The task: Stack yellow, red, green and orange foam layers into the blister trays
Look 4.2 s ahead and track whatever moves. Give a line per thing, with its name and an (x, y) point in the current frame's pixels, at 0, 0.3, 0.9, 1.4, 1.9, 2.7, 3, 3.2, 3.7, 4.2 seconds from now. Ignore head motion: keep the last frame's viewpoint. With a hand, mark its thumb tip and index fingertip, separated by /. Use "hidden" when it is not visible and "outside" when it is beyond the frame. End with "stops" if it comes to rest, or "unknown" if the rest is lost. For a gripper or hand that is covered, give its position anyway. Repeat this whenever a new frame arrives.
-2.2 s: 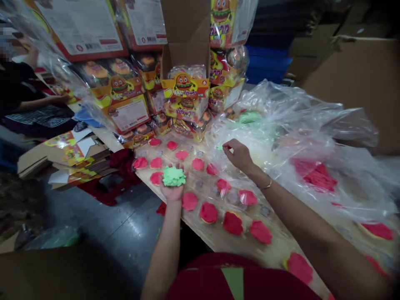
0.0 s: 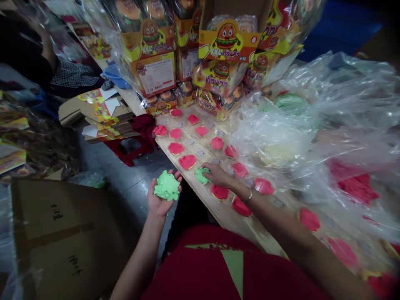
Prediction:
small stack of green foam leaves: (167, 186) (174, 186) (170, 184) (164, 184) (172, 182) (163, 175) (168, 171) (163, 171) (159, 163) (154, 159)
green foam leaf: hidden hidden hidden hidden (173, 168) (173, 149) (176, 149) stops
green foam leaf: hidden hidden hidden hidden hidden hidden (175, 159) (179, 138) (173, 135) (175, 134)
left hand: (156, 179)/(170, 171) (163, 177)/(179, 171) (165, 177)/(174, 169) (160, 178)/(170, 169) (170, 176)/(177, 169) (157, 168)/(169, 162) (166, 164)/(170, 158) (163, 164)/(168, 157) (153, 156)/(162, 148) (150, 156)/(153, 144)
right hand: (204, 175)/(200, 173) (202, 173)/(197, 168) (193, 162)/(197, 162) (190, 168)/(189, 169) (171, 164)/(176, 166) (168, 156)/(167, 153) (173, 155)/(175, 154) (175, 134)/(177, 133) (167, 138)/(165, 137) (155, 157)/(156, 155)

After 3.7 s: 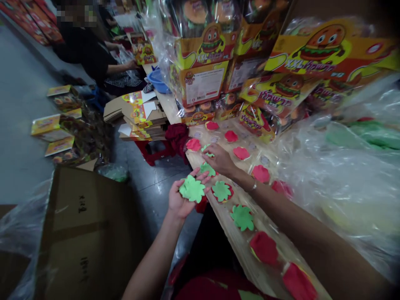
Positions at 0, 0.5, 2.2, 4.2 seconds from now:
small stack of green foam leaves: (192, 189) (186, 182) hidden hidden
left hand: (186, 180)/(198, 169) (183, 177)/(187, 162) (201, 152)/(193, 142) (143, 288)/(134, 279)
right hand: (204, 158)/(201, 155) (189, 180)/(190, 177) (209, 123)/(209, 121) unknown

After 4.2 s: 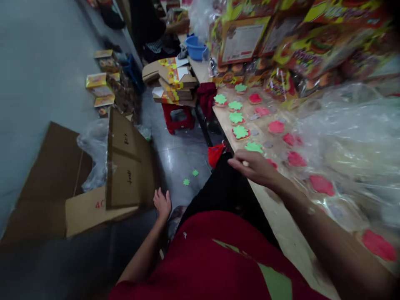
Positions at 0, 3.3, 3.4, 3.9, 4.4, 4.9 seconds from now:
green foam leaf: (186, 182) (195, 191) (195, 179) (194, 155) (215, 176) (252, 163)
green foam leaf: (195, 172) (190, 186) (191, 183) (209, 187) (226, 199) (268, 177)
left hand: (168, 192)/(161, 188) (186, 171)/(187, 169) (190, 172)/(192, 170) (196, 152)/(195, 154) (218, 175)/(219, 174) (259, 165)/(259, 163)

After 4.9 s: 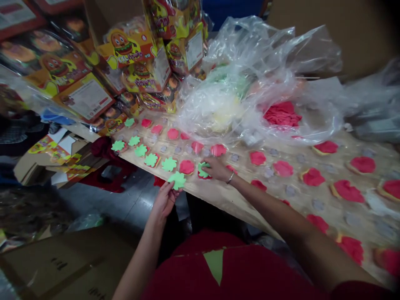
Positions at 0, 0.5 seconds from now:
right hand: (203, 168)/(201, 167) (193, 168)/(194, 171)

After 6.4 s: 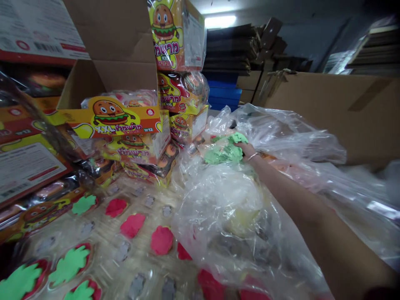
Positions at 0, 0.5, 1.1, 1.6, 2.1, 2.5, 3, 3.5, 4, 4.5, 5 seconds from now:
large bunch of green foam leaves: (233, 148) (269, 120) outside outside outside stops
green foam leaf: hidden hidden hidden outside outside outside outside outside (154, 245) (157, 246) (164, 239)
green foam leaf: hidden hidden hidden outside outside outside outside outside outside outside (133, 229)
right hand: (232, 143)/(235, 142) (268, 113)/(256, 120) outside outside outside outside unknown

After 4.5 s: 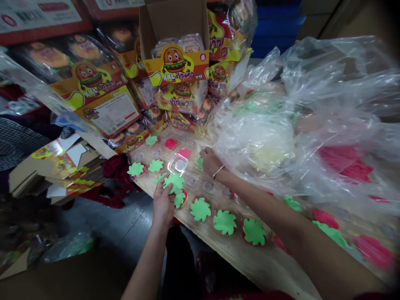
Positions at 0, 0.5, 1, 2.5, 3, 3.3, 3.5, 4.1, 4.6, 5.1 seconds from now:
large bunch of green foam leaves: (330, 235) (330, 235) (330, 235) (330, 235) (330, 235) (336, 261) (381, 286) outside stops
green foam leaf: (174, 182) (186, 150) (178, 150) hidden (187, 149) stops
left hand: (174, 182)/(169, 175) (182, 173)/(178, 166) (185, 176)/(182, 176) unknown
right hand: (203, 161)/(197, 159) (183, 152)/(187, 149) (179, 153)/(175, 148) unknown

